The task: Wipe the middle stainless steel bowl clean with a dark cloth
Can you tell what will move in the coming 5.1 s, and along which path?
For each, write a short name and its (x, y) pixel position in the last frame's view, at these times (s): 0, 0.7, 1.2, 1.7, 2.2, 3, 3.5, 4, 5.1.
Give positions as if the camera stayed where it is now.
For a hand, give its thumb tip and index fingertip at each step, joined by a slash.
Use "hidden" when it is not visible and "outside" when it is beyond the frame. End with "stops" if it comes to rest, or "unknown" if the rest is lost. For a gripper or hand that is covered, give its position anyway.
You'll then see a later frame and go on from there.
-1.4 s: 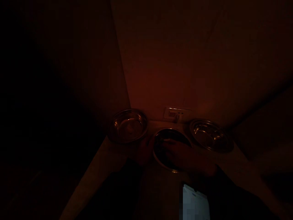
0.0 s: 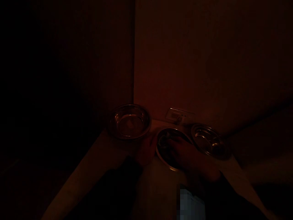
dark cloth: (167, 144) (165, 154) (164, 147) (164, 147) (166, 156) (165, 144) (165, 151) (164, 153) (166, 155)
right hand: (170, 150)/(165, 143) (166, 160)/(159, 159) (168, 151)/(162, 146) (168, 153)/(160, 148) (170, 163)/(163, 163) (171, 149)/(165, 143) (168, 157)/(159, 153) stops

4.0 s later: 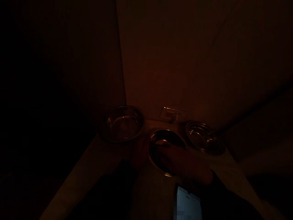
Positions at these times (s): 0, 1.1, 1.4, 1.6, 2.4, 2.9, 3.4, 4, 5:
dark cloth: (158, 154) (160, 155) (160, 145) (160, 145) (160, 153) (160, 145) (161, 155) (160, 146) (160, 149)
right hand: (161, 157)/(154, 153) (161, 158)/(154, 155) (165, 146)/(161, 141) (165, 148)/(160, 145) (162, 155)/(155, 151) (164, 150)/(158, 145) (164, 160)/(155, 158) (166, 148)/(161, 142) (164, 150)/(158, 145)

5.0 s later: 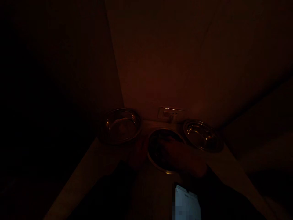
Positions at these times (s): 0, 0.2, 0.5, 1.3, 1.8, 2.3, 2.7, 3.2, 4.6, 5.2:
dark cloth: (158, 149) (158, 146) (162, 151) (166, 159) (171, 159) (163, 155) (163, 152) (168, 159) (157, 154) (168, 163)
left hand: (148, 137)/(153, 139) (148, 138)/(152, 138) (148, 141)/(152, 136) (150, 140)/(156, 134) (149, 140)/(153, 136) (151, 144)/(151, 137) (149, 141)/(152, 138) (148, 139)/(152, 138) (147, 143)/(151, 136) (147, 138)/(155, 134)
right hand: (162, 150)/(156, 145) (162, 150)/(157, 146) (169, 158)/(160, 151) (168, 173)/(158, 163) (169, 172)/(166, 169) (162, 169)/(155, 156) (163, 163)/(158, 149) (166, 179)/(160, 167) (153, 169)/(146, 156) (167, 180)/(158, 167)

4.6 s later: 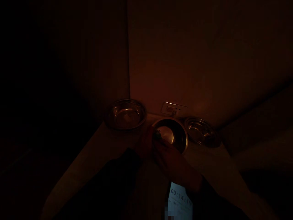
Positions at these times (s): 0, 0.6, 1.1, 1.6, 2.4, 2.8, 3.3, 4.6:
dark cloth: (158, 141) (168, 150) (160, 145) (157, 140) (157, 142) (167, 151) (156, 143) (169, 151)
left hand: (150, 132)/(154, 126) (151, 126)/(157, 125) (150, 127)/(154, 125) (152, 128)/(156, 126) (151, 127)/(158, 127) (151, 126)/(157, 126) (151, 126)/(156, 127) (152, 124)/(160, 126)
right hand: (154, 152)/(148, 141) (166, 164)/(158, 153) (158, 159)/(154, 148) (152, 154)/(148, 143) (152, 155)/(149, 144) (161, 163)/(157, 152) (150, 154)/(149, 142) (166, 164)/(160, 153)

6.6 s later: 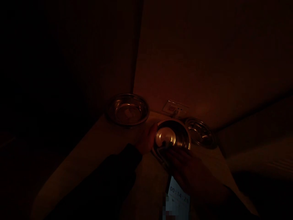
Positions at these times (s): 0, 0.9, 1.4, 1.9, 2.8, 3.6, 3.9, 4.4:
dark cloth: (166, 153) (162, 152) (162, 151) (159, 142) (161, 138) (166, 134) (161, 136) (160, 137)
right hand: (172, 167)/(163, 153) (164, 164)/(157, 151) (163, 165)/(158, 152) (158, 152)/(155, 139) (161, 147)/(156, 137) (167, 143)/(165, 132) (158, 146)/(153, 139) (159, 150)/(154, 139)

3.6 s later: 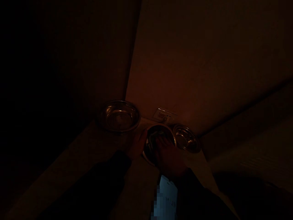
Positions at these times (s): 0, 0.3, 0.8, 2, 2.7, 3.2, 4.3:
dark cloth: (155, 139) (151, 141) (150, 142) (148, 147) (156, 156) (157, 156) (160, 158)
right hand: (156, 148)/(154, 138) (147, 151)/(142, 144) (148, 155)/(144, 145) (145, 157)/(141, 146) (150, 168)/(146, 156) (150, 166)/(147, 156) (155, 170)/(150, 159)

